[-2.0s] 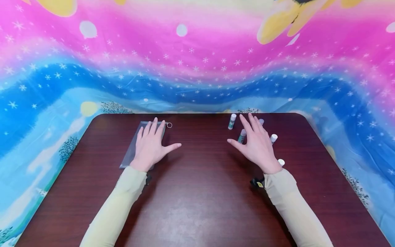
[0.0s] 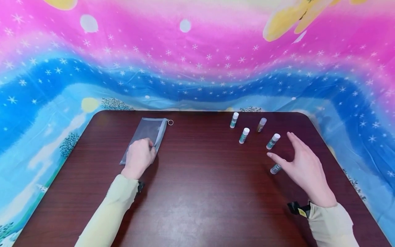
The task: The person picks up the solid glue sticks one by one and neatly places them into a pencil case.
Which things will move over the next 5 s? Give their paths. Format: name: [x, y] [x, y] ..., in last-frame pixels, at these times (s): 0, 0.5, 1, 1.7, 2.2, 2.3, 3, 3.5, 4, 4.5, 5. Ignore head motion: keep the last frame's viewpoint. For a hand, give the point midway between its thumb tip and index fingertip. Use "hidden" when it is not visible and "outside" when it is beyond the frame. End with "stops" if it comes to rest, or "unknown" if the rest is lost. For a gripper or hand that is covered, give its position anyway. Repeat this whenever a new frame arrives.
gray mesh zipper pencil case: [145, 140] [153, 136] [161, 135] [170, 135] [171, 135] [171, 135] [173, 136] [176, 137] [177, 138] [180, 138] [182, 138]
white and green glue stick: [277, 167] [277, 167] [277, 167] [278, 165] [274, 161] [271, 158] [257, 141] [249, 131] [241, 123] [232, 118] [223, 113]
left hand: [154, 147] [157, 143] [161, 139] [168, 136] [170, 136] [170, 136] [172, 137] [174, 138] [176, 140] [179, 141] [180, 142]
right hand: [283, 143] [283, 153] [281, 163] [278, 168] [275, 164] [273, 161] [260, 144] [252, 132] [245, 125] [235, 119] [225, 115]

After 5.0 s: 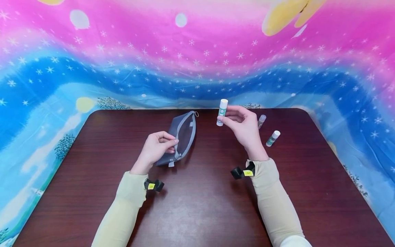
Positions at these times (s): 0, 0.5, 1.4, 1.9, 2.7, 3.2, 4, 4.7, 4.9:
gray mesh zipper pencil case: [180, 138] [182, 138] [185, 138] [187, 140] stops
white and green glue stick: [222, 113] [216, 116] [215, 117] [211, 122] [204, 131] [204, 133] hidden hidden hidden
left hand: [179, 141] [180, 141] [182, 142] [186, 144] [190, 146] stops
right hand: [224, 113] [219, 116] [218, 116] [214, 121] [206, 129] [206, 131] [205, 130] [208, 125] [209, 123]

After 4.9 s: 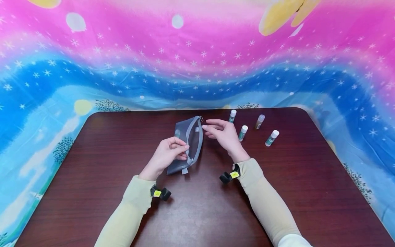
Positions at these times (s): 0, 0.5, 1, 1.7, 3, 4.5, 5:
right hand: [207, 123] [215, 116] [223, 112] [235, 108] [250, 104] [251, 118] [247, 123]

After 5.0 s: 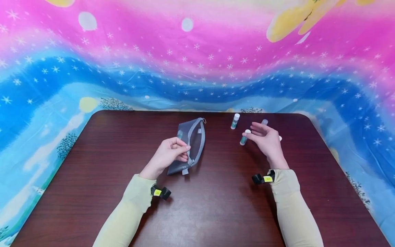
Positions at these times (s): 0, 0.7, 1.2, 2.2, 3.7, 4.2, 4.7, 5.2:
white and green glue stick: [245, 137] [245, 137] [245, 137] [245, 137] [247, 132] [248, 130] [248, 128] [248, 126]
right hand: [251, 127] [247, 136] [247, 139] [246, 140] [248, 135] [249, 133] [250, 131] [249, 129]

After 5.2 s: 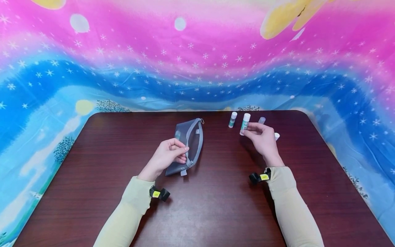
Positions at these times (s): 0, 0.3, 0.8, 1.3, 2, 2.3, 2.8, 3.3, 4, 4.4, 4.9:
white and green glue stick: [244, 124] [245, 123] [244, 122] [244, 121] [241, 121] [241, 120] [240, 120] [237, 121] [230, 123] [225, 125] [221, 129]
right hand: [246, 128] [247, 127] [246, 125] [246, 125] [245, 124] [244, 124] [242, 124] [239, 125] [233, 127] [228, 129] [225, 132]

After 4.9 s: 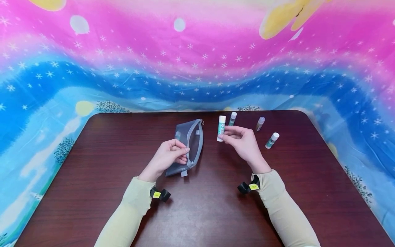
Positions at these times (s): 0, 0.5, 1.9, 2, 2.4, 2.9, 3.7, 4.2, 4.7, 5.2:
white and green glue stick: [221, 128] [221, 131] [209, 133] [208, 133] [206, 135] [203, 136] hidden hidden hidden hidden
right hand: [224, 131] [224, 134] [211, 136] [211, 136] [208, 137] [205, 138] [204, 138] [206, 136] [210, 134] [214, 133]

